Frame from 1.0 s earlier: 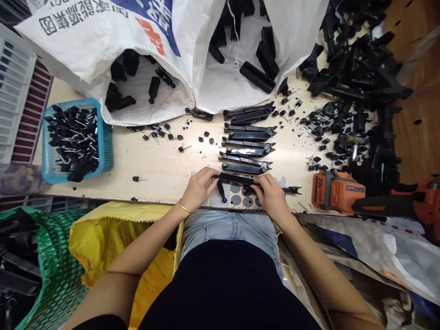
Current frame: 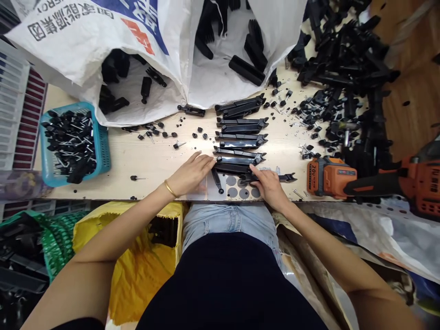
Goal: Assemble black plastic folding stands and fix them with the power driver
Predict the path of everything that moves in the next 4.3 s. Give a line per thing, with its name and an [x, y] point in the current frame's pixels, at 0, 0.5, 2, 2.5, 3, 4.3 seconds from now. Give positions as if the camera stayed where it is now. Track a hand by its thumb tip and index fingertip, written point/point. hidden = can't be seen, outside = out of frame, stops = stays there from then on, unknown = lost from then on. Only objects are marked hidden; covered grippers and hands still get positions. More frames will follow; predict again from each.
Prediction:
orange and black power driver: [375, 184] [375, 184] [375, 184] [357, 167] [334, 145] [274, 122]
black folding stand: [235, 170] [239, 192] [250, 181] [249, 173] [241, 173] [241, 173]
left hand: [210, 184]/[219, 163] [229, 193]/[230, 181] [258, 193]/[271, 183] [262, 188]/[271, 172] [274, 127]/[260, 109] unknown
right hand: [254, 182]/[249, 165] [247, 196]/[240, 175] [323, 200]/[314, 202] unknown

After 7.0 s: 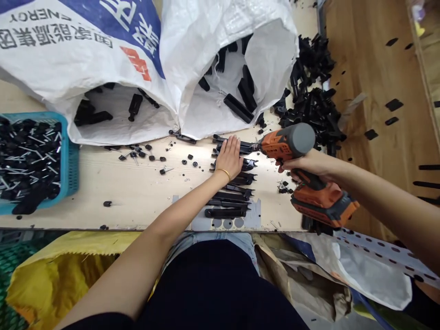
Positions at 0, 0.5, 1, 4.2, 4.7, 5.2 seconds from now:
orange and black power driver: [306, 170] [304, 171] [297, 183] [338, 223] [329, 213] [329, 213]
black folding stand: [225, 213] [225, 213] [225, 213] [225, 213] [225, 212] [211, 186]
bunch of black folding stands: [234, 175] [234, 175] [234, 175] [234, 175] [231, 174] [224, 177]
left hand: [242, 160]/[238, 141] [240, 155]/[239, 139] [240, 155]/[239, 140] [247, 233]/[244, 229] [221, 204]/[235, 212] [205, 168]/[207, 170]
right hand: [281, 169]/[278, 163] [276, 171]/[272, 162] [273, 183]/[266, 176] [303, 236]/[309, 238] [231, 146]/[238, 141] [230, 167]/[230, 165]

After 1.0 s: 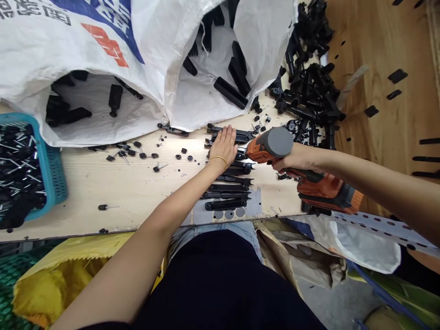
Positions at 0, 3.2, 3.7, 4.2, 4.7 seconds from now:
orange and black power driver: [297, 168] [339, 205] [324, 195] stops
black folding stand: [225, 204] [225, 204] [226, 203] [209, 179] [219, 202]
bunch of black folding stands: [230, 167] [230, 167] [229, 165] [222, 169] [221, 190]
left hand: [236, 144]/[234, 127] [249, 222]/[246, 218] [220, 196]/[236, 203] [201, 161]/[204, 163] [214, 187]/[196, 167]
right hand: [273, 170]/[265, 164] [304, 219]/[309, 221] [227, 135]/[233, 129] [227, 158]/[227, 156] [226, 190]/[229, 170]

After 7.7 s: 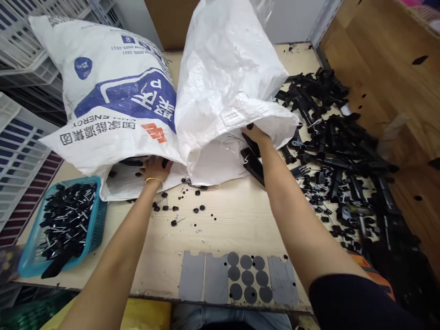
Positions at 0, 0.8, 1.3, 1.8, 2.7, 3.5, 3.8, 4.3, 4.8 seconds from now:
handful of black knob screws: hidden hidden hidden hidden [64, 220] [125, 212] [168, 230] [185, 233] [184, 232]
black plastic stand base: hidden [276, 189] [276, 189] [276, 189] [276, 189] [276, 189] [276, 189] [276, 189] [253, 186]
black plastic channel piece: hidden [246, 186] [246, 186] [246, 186] [246, 186] [246, 186] [246, 186] [246, 186] [237, 179]
right hand: [242, 130]/[250, 119] [259, 220]/[262, 203] [253, 221]/[254, 201] [253, 220]/[258, 201] [254, 223]/[256, 209] [253, 222]/[256, 208] [201, 251]/[205, 227] [195, 208]/[191, 198] [256, 197]/[254, 177]

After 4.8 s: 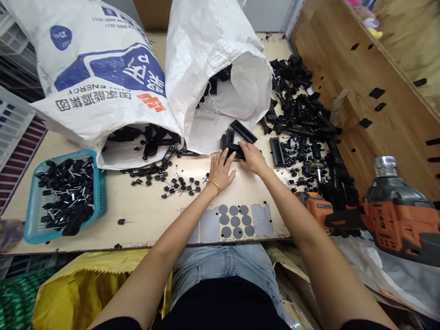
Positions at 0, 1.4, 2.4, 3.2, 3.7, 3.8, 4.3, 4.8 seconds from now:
black plastic stand base: [239, 151] [248, 217] [263, 193] [240, 209] [239, 209] [239, 208] [239, 209] [240, 212]
short black ball-tipped arm: hidden [215, 206] [216, 189] [230, 206] [230, 205] [231, 203] [231, 204] hidden
black plastic channel piece: [224, 144] [225, 156] stops
left hand: [232, 171]/[233, 155] [215, 207]/[213, 203] [219, 188]/[217, 183] [231, 207]/[230, 200] [231, 205]/[230, 200] [230, 205]/[230, 199] [233, 206]/[232, 200] [237, 203]/[238, 197]
right hand: [241, 159]/[239, 143] [259, 217]/[255, 210] [257, 187]/[263, 176] [237, 212]/[235, 201] [237, 213]/[235, 200] [238, 213]/[235, 200] [238, 213]/[235, 200] [240, 215]/[237, 196]

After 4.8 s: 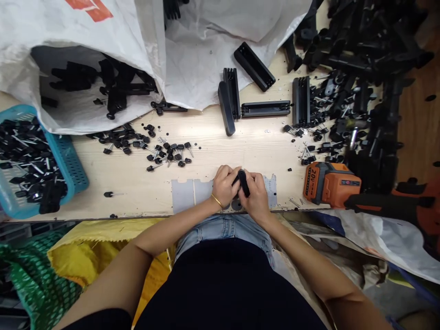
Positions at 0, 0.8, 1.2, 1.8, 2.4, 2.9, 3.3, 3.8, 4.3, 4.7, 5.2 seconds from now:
black plastic stand base: [243, 183] [238, 183] [238, 183] [237, 179] [234, 190] [234, 197] [239, 199] [242, 197] [243, 191] [237, 175] [225, 172]
short black ball-tipped arm: hidden hidden hidden [218, 205] [237, 225] [236, 236] [235, 237] [237, 234] [236, 227] [213, 192] [209, 183]
black forked arm: hidden hidden [296, 94] [257, 156] [262, 161] [256, 169] [268, 175] [271, 176] [273, 176] [266, 181] [266, 181]
left hand: [240, 174]/[242, 166] [226, 168]/[230, 159] [222, 170]/[223, 151] [228, 182]/[230, 178] [236, 198]/[233, 191] [232, 208]/[230, 201] [232, 206]/[231, 200] [234, 203]/[234, 200] [236, 198]/[235, 193] [226, 175]/[229, 171] [191, 144]/[192, 139]
right hand: [242, 187]/[240, 166] [336, 50]/[332, 65] [302, 107]/[296, 103] [257, 174]/[266, 174] [252, 169]/[248, 173] [245, 176]/[243, 183] [256, 178]/[254, 183] [259, 177]/[258, 183] [260, 174]/[258, 180] [319, 143]/[329, 131] [316, 128]/[318, 123]

